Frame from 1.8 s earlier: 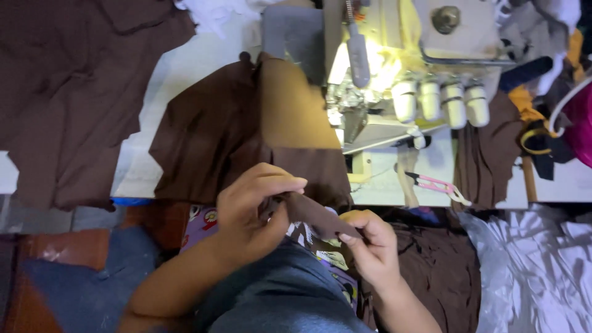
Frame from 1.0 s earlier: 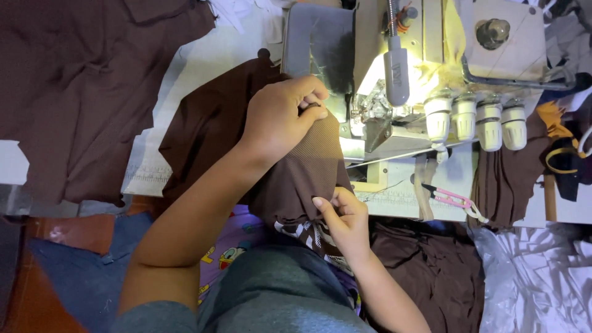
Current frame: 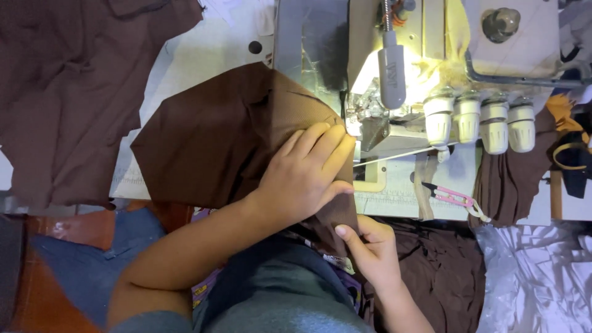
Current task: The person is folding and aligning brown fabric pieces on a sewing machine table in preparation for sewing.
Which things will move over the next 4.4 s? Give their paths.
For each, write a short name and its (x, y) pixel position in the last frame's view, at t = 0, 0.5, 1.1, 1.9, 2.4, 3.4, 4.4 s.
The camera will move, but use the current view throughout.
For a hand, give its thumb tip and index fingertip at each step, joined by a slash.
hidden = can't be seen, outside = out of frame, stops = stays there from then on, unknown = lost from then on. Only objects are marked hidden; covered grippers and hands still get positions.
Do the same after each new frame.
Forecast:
brown shirt with white print: (250, 148) (254, 152) (254, 156) (253, 133) (256, 132) (257, 140) (221, 122)
brown fabric sleeve piece: (319, 171) (325, 171) (315, 160) (311, 169) (317, 169) (320, 129) (300, 122)
left hand: (348, 193)/(350, 142) (340, 194)/(350, 145) (245, 182)/(250, 132) (287, 182)/(307, 174) (281, 172)/(287, 177) (334, 185)/(342, 178) (285, 172)/(290, 155)
right hand: (340, 226)/(349, 248) (342, 212)/(348, 231) (346, 238)/(346, 241) (303, 245)/(311, 212) (323, 234)/(320, 213) (338, 203)/(333, 202) (322, 219)/(320, 219)

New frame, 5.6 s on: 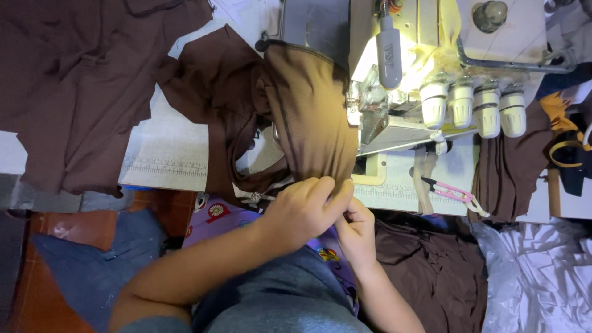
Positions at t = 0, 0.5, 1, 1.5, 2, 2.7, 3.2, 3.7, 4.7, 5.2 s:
brown shirt with white print: (250, 116) (248, 114) (245, 114) (248, 119) (247, 115) (256, 124) (258, 90) (255, 157) (249, 157) (337, 286)
brown fabric sleeve piece: (319, 125) (320, 128) (320, 133) (322, 138) (323, 134) (315, 104) (312, 59) (326, 179) (310, 206) hidden
left hand: (336, 194)/(343, 186) (322, 225)/(336, 224) (325, 234)/(325, 234) (323, 239)/(318, 246) (304, 231)/(295, 215) (334, 185)/(348, 160) (318, 121)/(339, 94) (305, 219)/(307, 207) (260, 218)/(256, 211) (208, 329)/(229, 318)
right hand: (329, 204)/(327, 212) (332, 212)/(329, 219) (323, 236)/(325, 241) (328, 242)/(321, 233) (329, 245)/(324, 239) (341, 196)/(333, 191) (352, 148)/(358, 134) (336, 180)/(327, 170) (338, 204)/(324, 200) (468, 304)/(440, 296)

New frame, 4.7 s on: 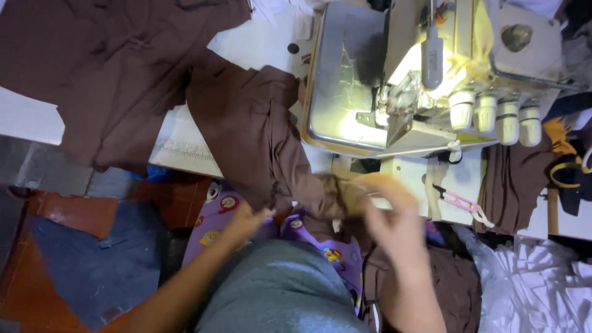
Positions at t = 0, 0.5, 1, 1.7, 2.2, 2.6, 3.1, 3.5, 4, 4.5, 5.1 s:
brown shirt with white print: (273, 153) (360, 270) (292, 169) (310, 170) (305, 164) (278, 156) stops
brown fabric sleeve piece: (518, 178) (518, 178) (518, 178) (518, 178) (518, 178) (518, 178) (535, 169) (412, 217) (355, 199) (337, 152) (328, 145)
left hand: (274, 213)/(270, 208) (240, 299)/(256, 294) outside/(238, 1) (347, 105)/(343, 100) (287, 96)/(295, 84) unknown
right hand: (365, 196)/(353, 191) (490, 285)/(462, 280) (417, 278)/(408, 253) (345, 281)/(357, 282) (341, 256)/(345, 258) (461, 222)/(448, 215) (559, 180)/(560, 180) (373, 274)/(381, 255) (370, 230)/(373, 238) (339, 189)/(338, 185) (338, 180)/(338, 185)

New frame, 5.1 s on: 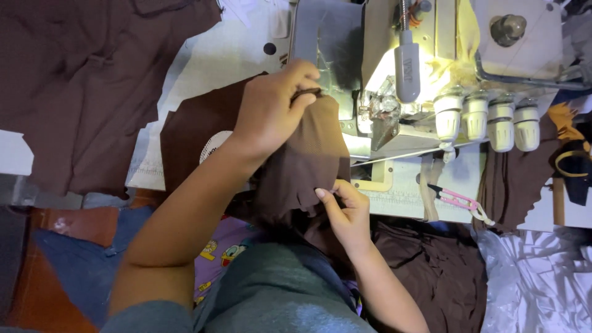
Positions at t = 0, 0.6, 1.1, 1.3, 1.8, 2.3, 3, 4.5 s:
brown shirt with white print: (254, 162) (254, 162) (257, 163) (257, 162) (258, 157) (257, 157) (273, 98) (279, 126)
brown fabric sleeve piece: (303, 157) (300, 155) (323, 181) (333, 182) (339, 170) (338, 167) (301, 174) (336, 139)
left hand: (314, 95)/(315, 79) (314, 95)/(312, 89) (347, 180)/(344, 131) (349, 175)/(350, 134) (350, 145)/(351, 128) (352, 141)/(353, 109) (201, 23)/(197, 22) (338, 196)/(343, 194)
right hand: (321, 190)/(320, 196) (320, 192)/(325, 195) (346, 229)/(360, 246) (355, 228)/(359, 241) (359, 206)/(356, 218) (357, 204)/(355, 210) (304, 226)/(305, 216) (341, 205)/(336, 211)

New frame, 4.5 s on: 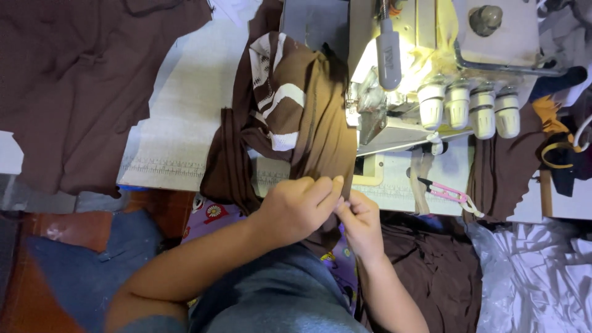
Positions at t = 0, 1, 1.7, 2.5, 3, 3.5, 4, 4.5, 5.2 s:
brown shirt with white print: (273, 125) (236, 140) (239, 124) (247, 133) (245, 132) (247, 134) (252, 134) (251, 135) (240, 115)
brown fabric sleeve piece: (326, 130) (309, 136) (310, 127) (317, 124) (318, 132) (320, 137) (322, 136) (318, 129) (307, 80)
left hand: (330, 187)/(335, 186) (91, 68)/(67, 46) (285, 135)/(298, 132) (329, 186)/(324, 193) (319, 224)/(333, 221) (318, 237)/(323, 234) (319, 239)/(326, 236) (225, 160)/(233, 153) (316, 148)/(341, 135)
right hand: (335, 200)/(330, 206) (314, 229)/(310, 226) (320, 194)/(319, 194) (326, 209)/(328, 212) (325, 212)/(324, 216) (317, 241)/(315, 245) (324, 235)/(323, 229) (331, 229)/(321, 223) (352, 150)/(353, 139)

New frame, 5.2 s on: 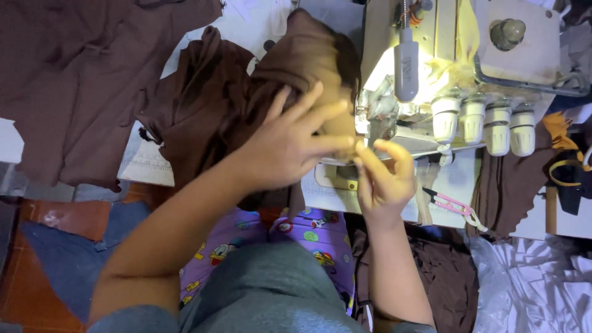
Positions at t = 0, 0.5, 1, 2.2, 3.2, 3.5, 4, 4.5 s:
brown shirt with white print: (250, 116) (229, 134) (229, 171) outside stops
brown fabric sleeve piece: (319, 83) (331, 167) hidden hidden hidden hidden hidden hidden
brown shirt body with white print: (83, 74) (83, 74) (83, 74) (83, 74) (4, 45) (150, 120) (288, 182) (331, 206)
left hand: (325, 153)/(351, 141) (331, 217)/(328, 206) (266, 196)/(262, 171) (365, 292)/(374, 292) (134, 4)/(131, 8) (247, 160)/(260, 155) (250, 156)/(244, 143) (331, 235)/(325, 222)
right hand: (361, 157)/(363, 146) (329, 187)/(331, 164) (287, 261)/(281, 255) unknown

